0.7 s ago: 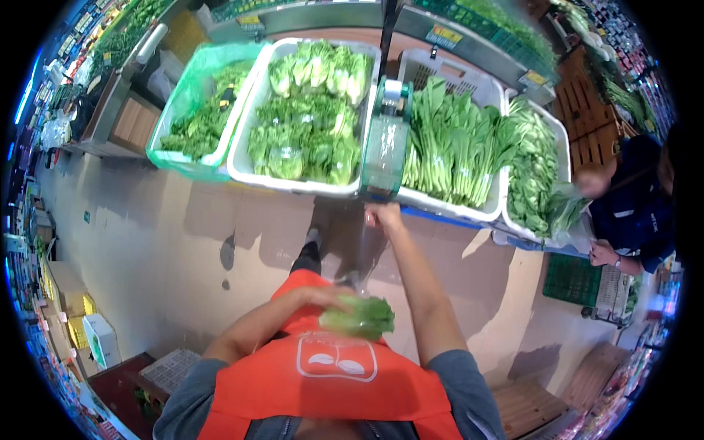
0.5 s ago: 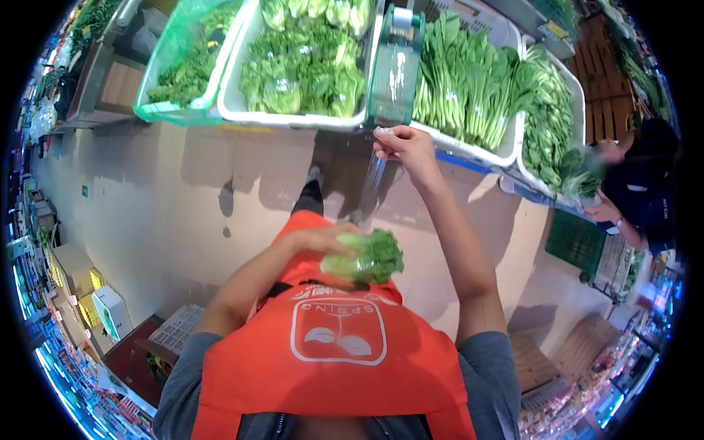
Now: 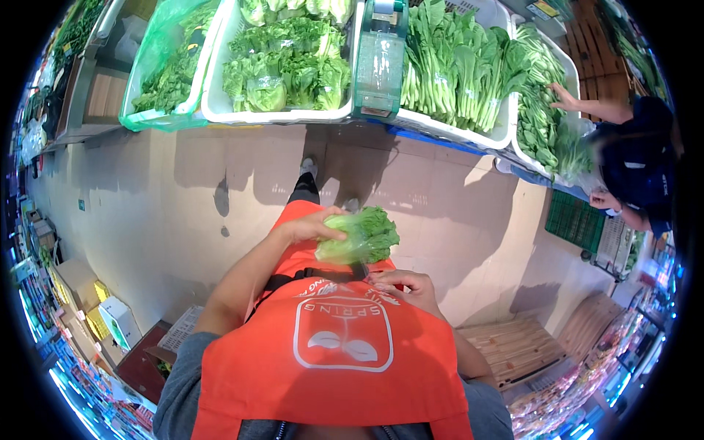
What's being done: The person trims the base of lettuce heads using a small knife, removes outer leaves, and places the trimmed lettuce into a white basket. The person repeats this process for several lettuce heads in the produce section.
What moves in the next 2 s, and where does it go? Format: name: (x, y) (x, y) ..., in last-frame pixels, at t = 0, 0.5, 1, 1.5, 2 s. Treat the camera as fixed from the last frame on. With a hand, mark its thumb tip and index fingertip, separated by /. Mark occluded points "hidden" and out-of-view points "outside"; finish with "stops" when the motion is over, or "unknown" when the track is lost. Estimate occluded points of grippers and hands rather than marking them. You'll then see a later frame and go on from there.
green lettuce head: (359, 236) (366, 241) (359, 230) (359, 168) (270, 97)
strip of clear plastic wrap: (362, 262) (387, 196) (367, 252) (356, 171) (268, 101)
left hand: (345, 238)/(351, 218) (352, 247)/(359, 218) (344, 221)/(352, 215) (320, 170)/(352, 174) (250, 119)/(255, 100)
right hand: (383, 284)/(378, 279) (419, 168)/(414, 166) (379, 274)/(375, 268) (379, 218)/(372, 206) (303, 133)/(315, 107)

